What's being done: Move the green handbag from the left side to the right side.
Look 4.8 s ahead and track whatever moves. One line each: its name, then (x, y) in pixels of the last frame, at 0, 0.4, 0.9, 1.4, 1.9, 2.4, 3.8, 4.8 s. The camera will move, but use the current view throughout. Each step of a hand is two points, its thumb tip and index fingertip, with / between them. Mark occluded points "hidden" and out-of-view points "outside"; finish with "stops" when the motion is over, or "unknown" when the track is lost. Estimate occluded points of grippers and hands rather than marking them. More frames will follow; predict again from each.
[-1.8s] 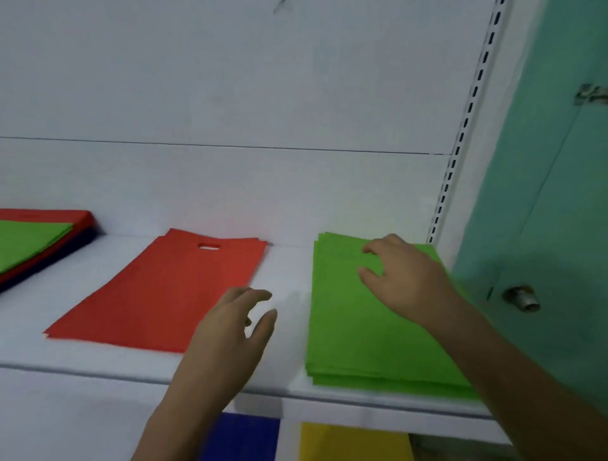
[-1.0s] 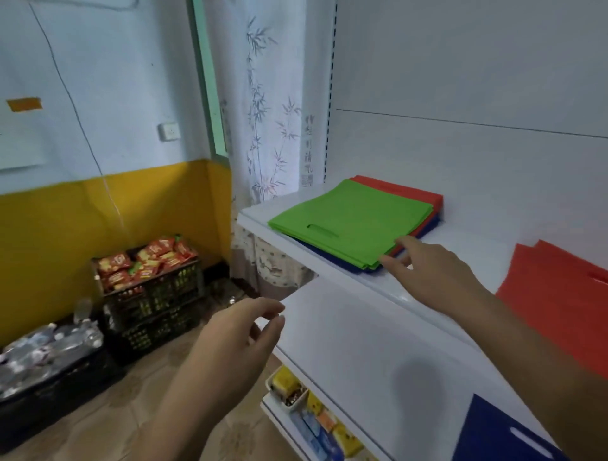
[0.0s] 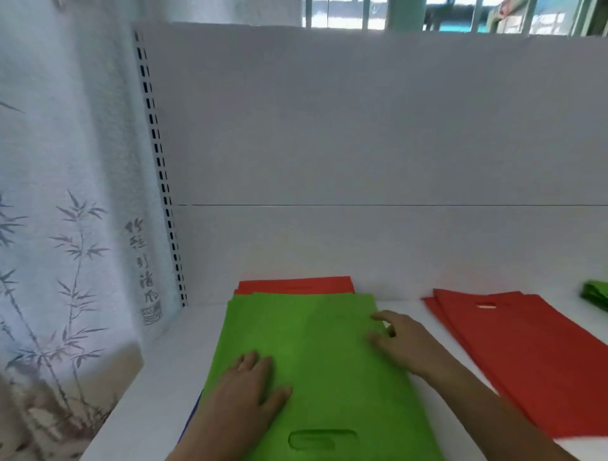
green handbag bunch: (318, 375) (319, 376) (330, 370) (354, 353) (353, 389) (489, 442) outside outside
left hand: (302, 378)/(277, 342) (268, 367)/(256, 346) (289, 372)/(276, 326) (306, 364)/(291, 345) (310, 399)/(316, 369) (430, 447)/(443, 396) outside outside
right hand: (363, 332)/(369, 311) (360, 338)/(370, 314) (367, 342)/(368, 307) (394, 303)/(392, 269) (393, 363)/(396, 320) (573, 413)/(588, 348) outside outside

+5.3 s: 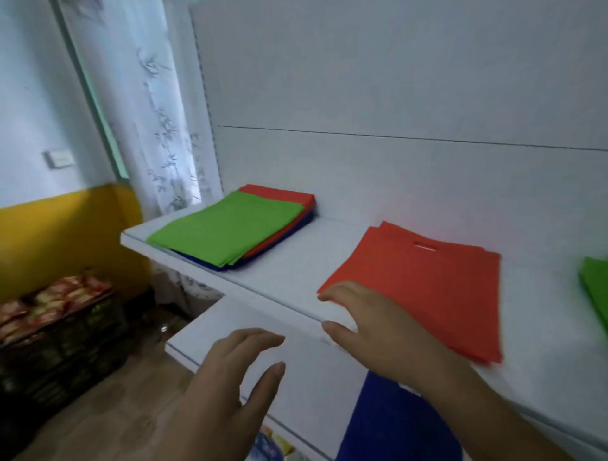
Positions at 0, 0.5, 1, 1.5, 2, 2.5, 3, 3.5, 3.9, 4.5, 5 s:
green handbag bunch: (230, 226) (230, 226) (230, 226) (249, 243) (251, 242) (250, 231) (244, 265) (284, 408) outside outside outside
left hand: (287, 375)/(293, 339) (109, 298)/(129, 285) (170, 213)/(176, 201) (211, 217)/(218, 211) (209, 218)/(219, 203) (210, 216)/(222, 191) (201, 241)/(207, 210) (199, 318)/(225, 277) unknown
right hand: (320, 317)/(312, 288) (242, 236)/(253, 219) (251, 224)/(271, 221) (274, 226)/(289, 213) (273, 226)/(290, 208) (268, 204)/(275, 175) (257, 228)/(290, 204) (321, 422)/(400, 402) unknown

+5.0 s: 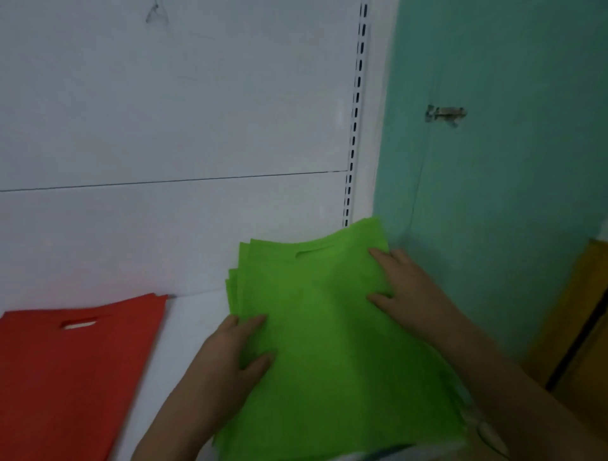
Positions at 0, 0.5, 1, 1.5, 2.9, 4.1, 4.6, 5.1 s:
green handbag bunch: (328, 342) (326, 339) (273, 332) stops
left hand: (279, 345)/(268, 301) (293, 355)/(266, 319) (220, 380)/(215, 359) unknown
right hand: (367, 296)/(368, 246) (351, 308)/(349, 284) (328, 316)/(325, 274) outside outside outside outside unknown

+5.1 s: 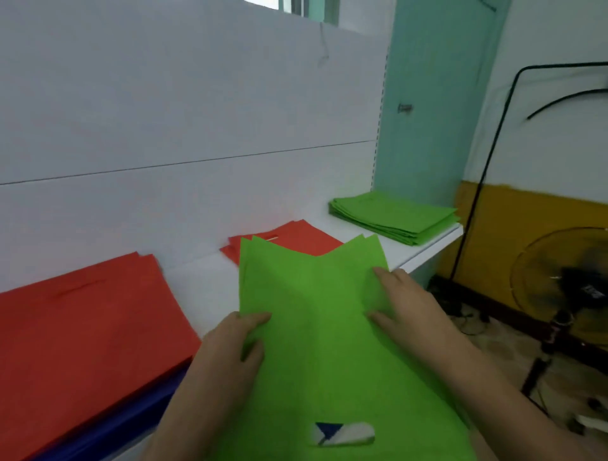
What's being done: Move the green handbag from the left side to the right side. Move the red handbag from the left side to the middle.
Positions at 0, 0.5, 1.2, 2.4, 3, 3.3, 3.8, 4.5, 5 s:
green handbag bunch: (328, 352) (492, 314) (457, 226) (388, 209) stops
red handbag bunch: (85, 342) (85, 342) (85, 342) (85, 342) (85, 342) (85, 342) (85, 342) (187, 339) (174, 349)
left hand: (259, 338)/(273, 304) (438, 293)/(438, 262) (435, 216)/(426, 200) (416, 212)/(416, 205) outside/(432, 433) outside outside (65, 368)/(44, 353) (24, 392)/(11, 359)
right hand: (364, 310)/(369, 261) (533, 294)/(541, 254) (481, 207)/(484, 182) (421, 200)/(409, 198) (407, 326)/(379, 317) (311, 355)/(277, 339) (148, 311)/(145, 283) (169, 303)/(172, 276) (155, 301)/(142, 284)

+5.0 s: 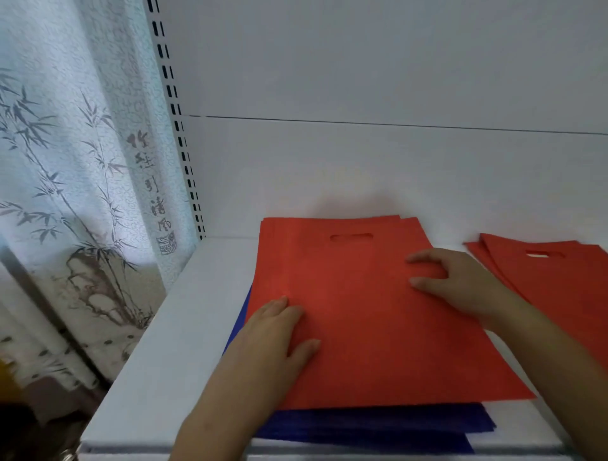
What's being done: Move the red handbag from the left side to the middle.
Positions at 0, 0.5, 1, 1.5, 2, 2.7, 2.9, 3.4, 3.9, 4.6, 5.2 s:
red handbag bunch: (361, 314) (426, 342) (477, 392) outside outside outside (598, 313) stops
red handbag bunch: hidden (284, 288) (284, 288) (284, 288) (284, 288) (284, 288) (284, 288) (284, 288) (284, 288) (335, 311) (340, 315)
left hand: (320, 329)/(310, 288) (350, 312)/(341, 259) (375, 348)/(405, 316) (544, 356)/(581, 354) outside (595, 326)/(565, 299) outside/(595, 300) (447, 319)/(445, 304) (306, 321)/(287, 306) (311, 332)/(293, 292) (323, 338)/(299, 292)
right hand: (411, 284)/(403, 259) (469, 294)/(469, 240) (531, 350)/(529, 296) outside outside outside outside (486, 311)/(462, 286) (395, 298)/(398, 268) (412, 299)/(406, 282) (413, 305)/(412, 285)

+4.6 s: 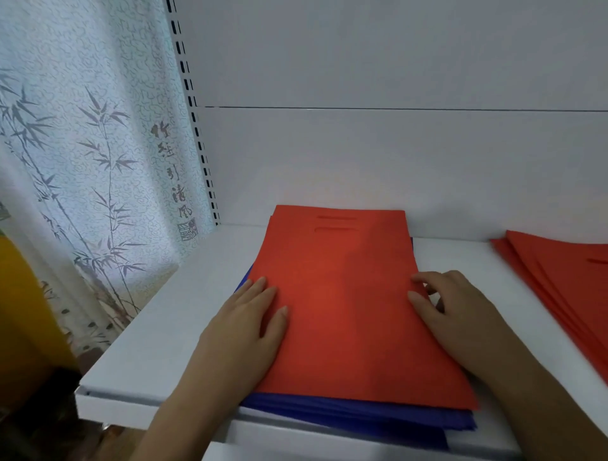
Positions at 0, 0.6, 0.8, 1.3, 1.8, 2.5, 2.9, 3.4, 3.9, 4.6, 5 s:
red handbag bunch: (342, 304) (347, 308) (348, 310) (362, 315) (364, 311) (367, 335) (371, 333) (572, 397) outside outside outside
left hand: (289, 307)/(284, 272) (296, 313)/(290, 273) (294, 312)/(291, 276) (311, 314)/(309, 259) (295, 293)/(286, 256) (308, 287)/(317, 270) (330, 329)/(336, 283) (547, 359)/(522, 289) outside outside (409, 298)/(406, 277)
right hand: (409, 289)/(408, 273) (410, 295)/(413, 276) (412, 296)/(412, 274) (419, 301)/(408, 275) (423, 296)/(418, 239) (424, 307)/(422, 282) (430, 287)/(438, 255) outside outside outside (464, 296)/(447, 265)

